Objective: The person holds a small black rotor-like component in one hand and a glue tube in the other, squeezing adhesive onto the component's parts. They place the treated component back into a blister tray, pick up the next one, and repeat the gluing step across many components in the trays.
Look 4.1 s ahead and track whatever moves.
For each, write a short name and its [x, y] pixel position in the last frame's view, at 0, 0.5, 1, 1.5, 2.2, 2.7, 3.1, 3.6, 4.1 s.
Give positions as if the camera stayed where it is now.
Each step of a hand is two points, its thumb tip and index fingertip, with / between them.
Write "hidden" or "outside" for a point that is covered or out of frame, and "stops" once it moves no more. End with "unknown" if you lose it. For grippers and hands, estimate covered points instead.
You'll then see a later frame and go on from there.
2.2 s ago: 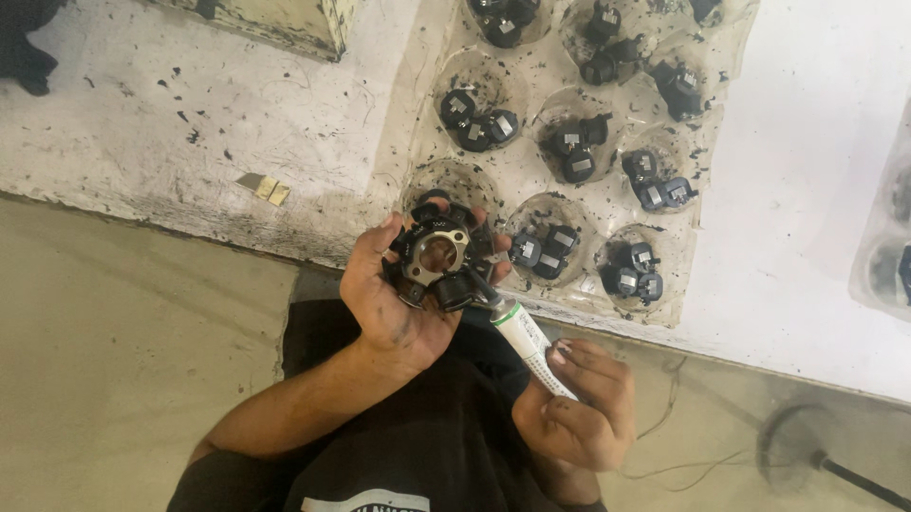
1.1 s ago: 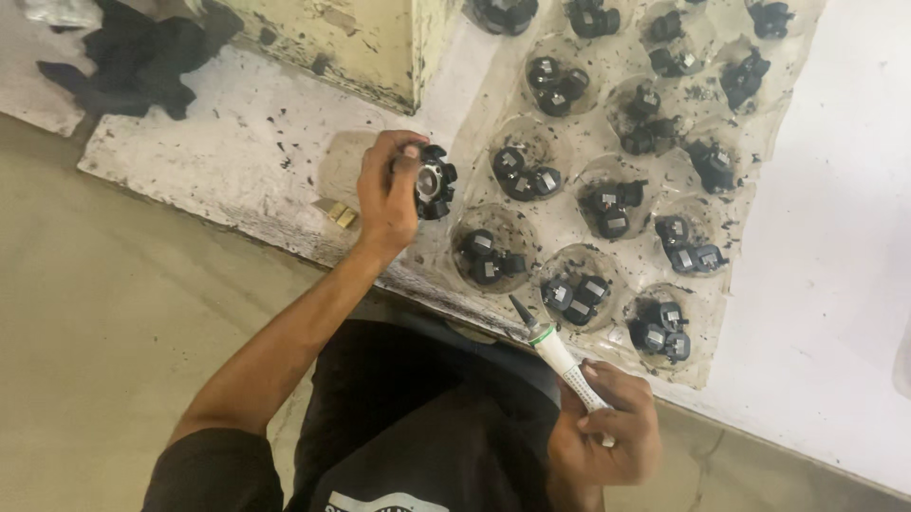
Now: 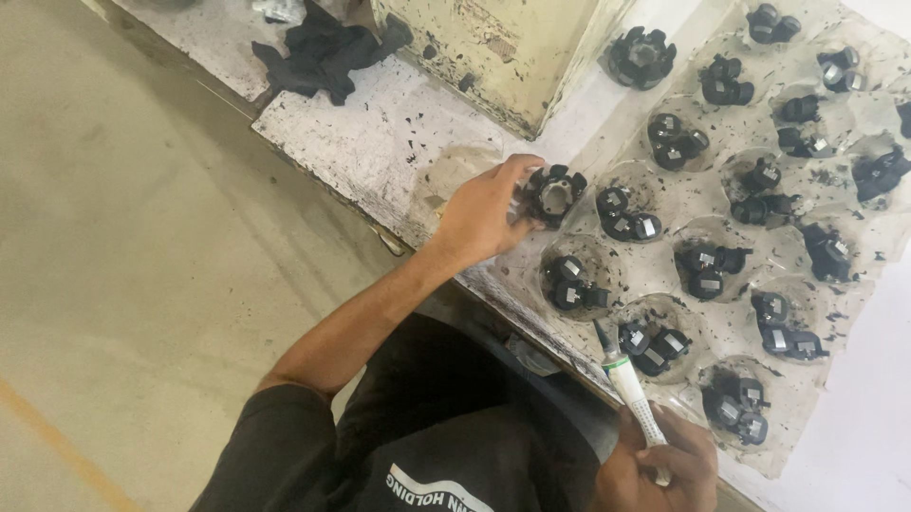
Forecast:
white glue tube: [628, 387] [625, 382] [634, 414] [643, 451] [684, 476] [637, 474] [635, 494] [627, 473] [630, 469]
black ring-shaped stator: [554, 196] [560, 170] [599, 155] [578, 159] stops
black ring-shaped stator: [641, 57] [641, 57] [641, 57] [636, 73] [604, 303] [592, 320] [634, 365] [618, 364] [608, 356]
left hand: [538, 225]/[537, 158] [564, 202]/[547, 145] [604, 151]/[621, 119] [617, 95]/[616, 75] [587, 295]/[619, 264] [570, 309]/[622, 279] [640, 376]/[656, 357] [639, 382]/[658, 361] [631, 366]/[652, 351]
right hand: [628, 408]/[648, 453] [626, 403]/[642, 448] [633, 429]/[652, 479] [641, 465]/outside [680, 498]/outside [631, 494]/outside [630, 504]/outside [639, 496]/outside [653, 482]/outside

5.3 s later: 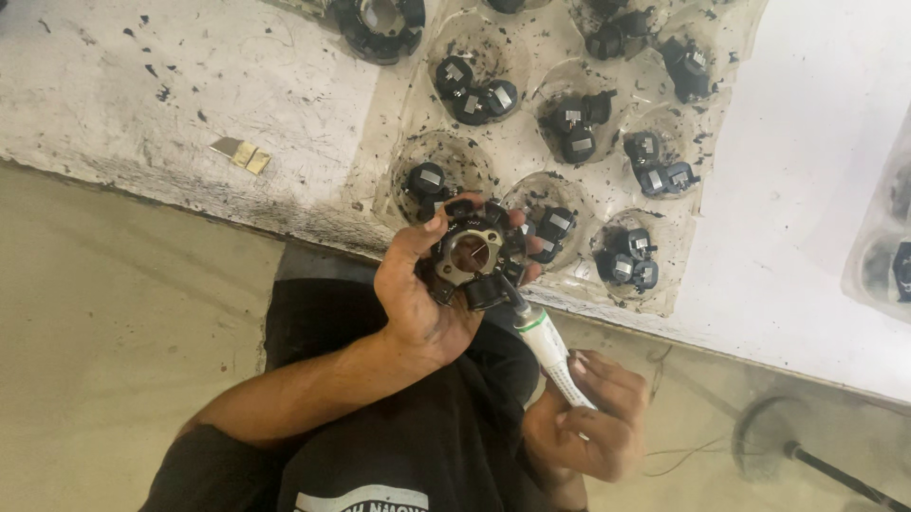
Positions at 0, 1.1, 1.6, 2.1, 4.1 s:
white glue tube: [548, 348] [617, 349] [597, 335] [713, 323] hidden
black ring-shaped stator: [471, 255] [455, 75] hidden hidden [409, 18]
left hand: [430, 220]/[478, 200] outside/[475, 0] unknown
right hand: [560, 351]/[574, 407] [618, 357]/[646, 408] [600, 354]/[629, 394] [697, 350]/[711, 355] unknown

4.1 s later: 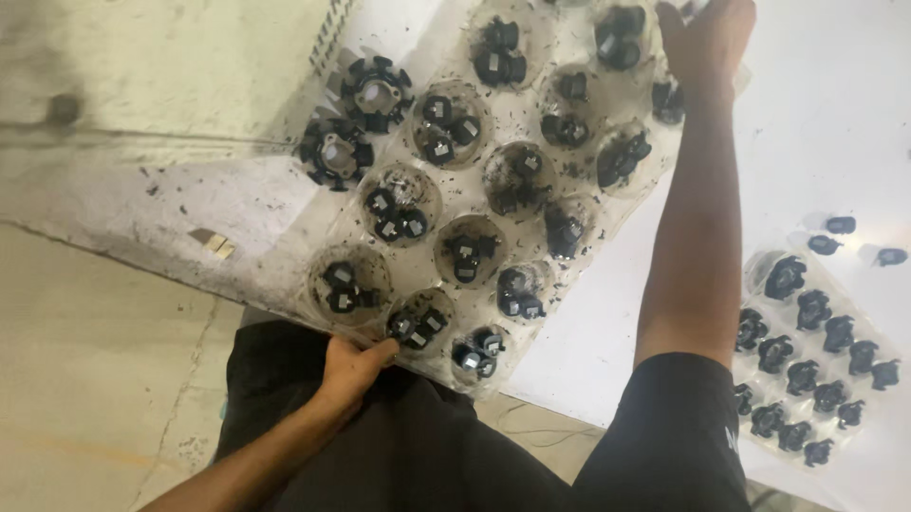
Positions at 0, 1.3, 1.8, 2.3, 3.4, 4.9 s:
clear blister tray of black coils: [520, 178] outside hidden hidden hidden hidden
left hand: [393, 345]/[386, 341] [481, 404]/[474, 292] unknown

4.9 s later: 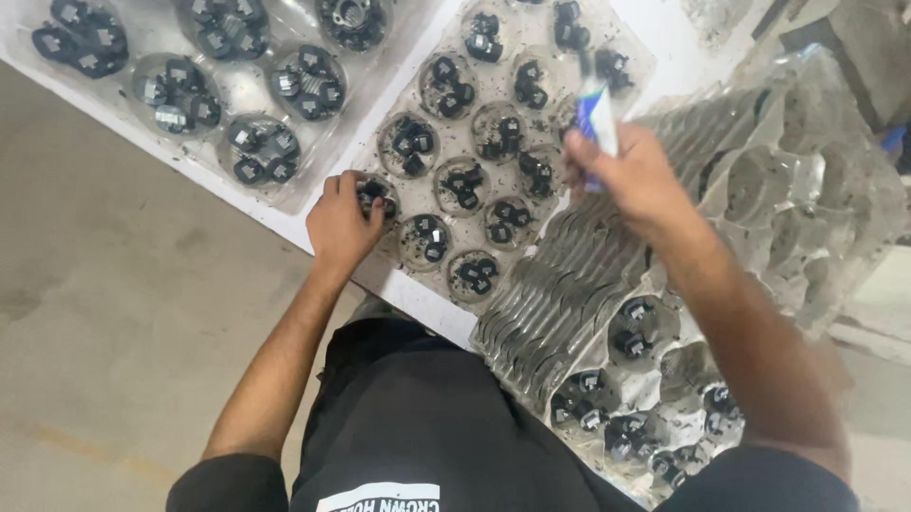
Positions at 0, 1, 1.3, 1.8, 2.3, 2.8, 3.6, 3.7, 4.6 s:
white glue tube: [595, 121] [739, 458] [683, 488] [673, 480] [670, 469] [667, 456] [678, 456] [678, 457] [722, 466]
small black coil: [372, 195] [514, 282] [649, 428] [652, 425] [639, 402] [638, 390] [637, 406] [636, 404] [622, 333]
left hand: [378, 200]/[360, 177] [510, 290]/[487, 274] [638, 435]/[647, 394] [625, 423]/[659, 399] [606, 407]/[652, 379] [611, 397]/[650, 367] [626, 422]/[643, 383] [622, 416]/[638, 381] [610, 332]/[622, 304]
right hand: [566, 142]/[564, 152] [738, 485]/[761, 483] [691, 496]/outside [696, 493]/outside [684, 481]/outside [681, 478]/outside [696, 472]/outside [696, 470]/outside [722, 471]/outside

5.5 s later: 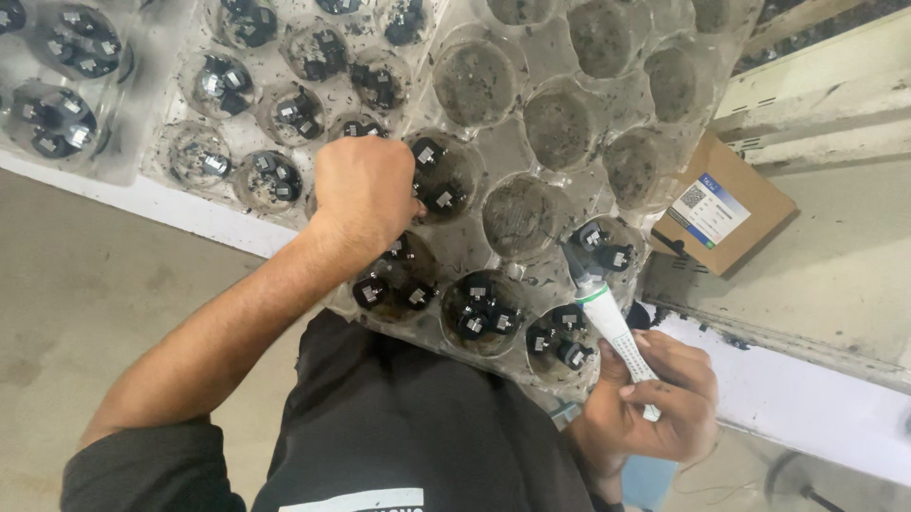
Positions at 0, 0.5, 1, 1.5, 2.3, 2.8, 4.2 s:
white glue tube: [609, 321] [618, 347] [514, 358] [494, 359] [573, 413] [442, 385] [430, 371]
small black coil: [214, 165] [214, 165] [214, 165] [209, 160] [181, 147] [319, 291] [341, 276]
left hand: [415, 211]/[387, 189] [335, 134]/[314, 100] [290, 190]/[288, 173] [252, 169]/[234, 163] [198, 153]/[203, 131] [344, 303]/[366, 260] [356, 306]/[377, 251]
right hand: [605, 330]/[637, 384] [611, 351]/[634, 411] [507, 364]/[529, 421] [485, 369]/[509, 425] [557, 437]/[580, 462] [453, 392]/[469, 447] [454, 391]/[458, 428]

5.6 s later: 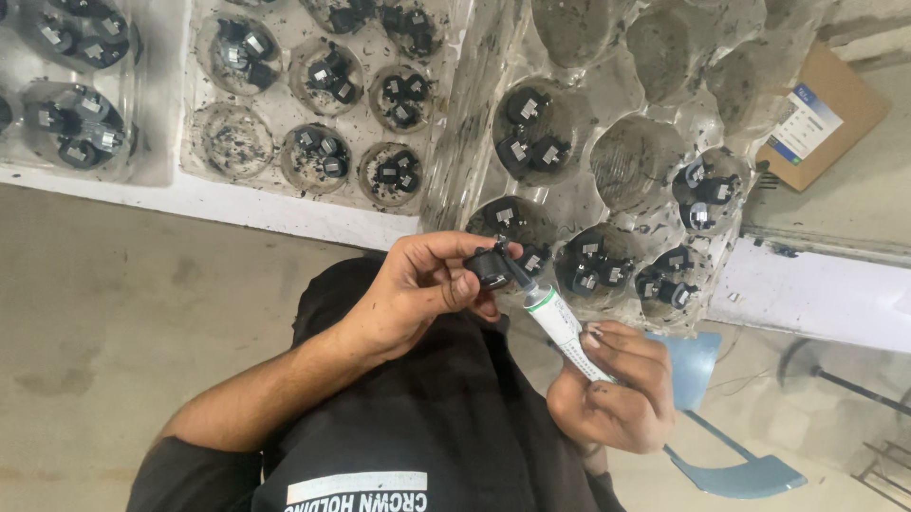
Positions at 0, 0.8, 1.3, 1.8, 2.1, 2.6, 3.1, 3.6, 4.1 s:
white glue tube: [559, 326] [718, 367] [682, 314] [631, 289] [590, 263] [481, 250] [534, 309] [535, 310] [542, 311]
small black coil: [491, 267] [574, 184] [621, 137] stops
small black coil: hidden hidden hidden [311, 145] [302, 149] [312, 151] [434, 237] [453, 243] [460, 242]
left hand: [469, 280]/[500, 249] [589, 132]/[602, 125] [352, 51]/[357, 32] [303, 151]/[313, 131] [304, 164]/[305, 133] [322, 162]/[301, 132] [445, 262]/[436, 205] [452, 263]/[454, 208] [444, 264]/[468, 210]
right hand: [585, 333]/[601, 378] [716, 378]/[728, 427] [693, 329]/[709, 353] [650, 308]/[662, 324] [606, 284]/[630, 293] [483, 271]/[530, 285] [553, 316]/[598, 358] [566, 315]/[588, 362] [574, 318]/[594, 366]

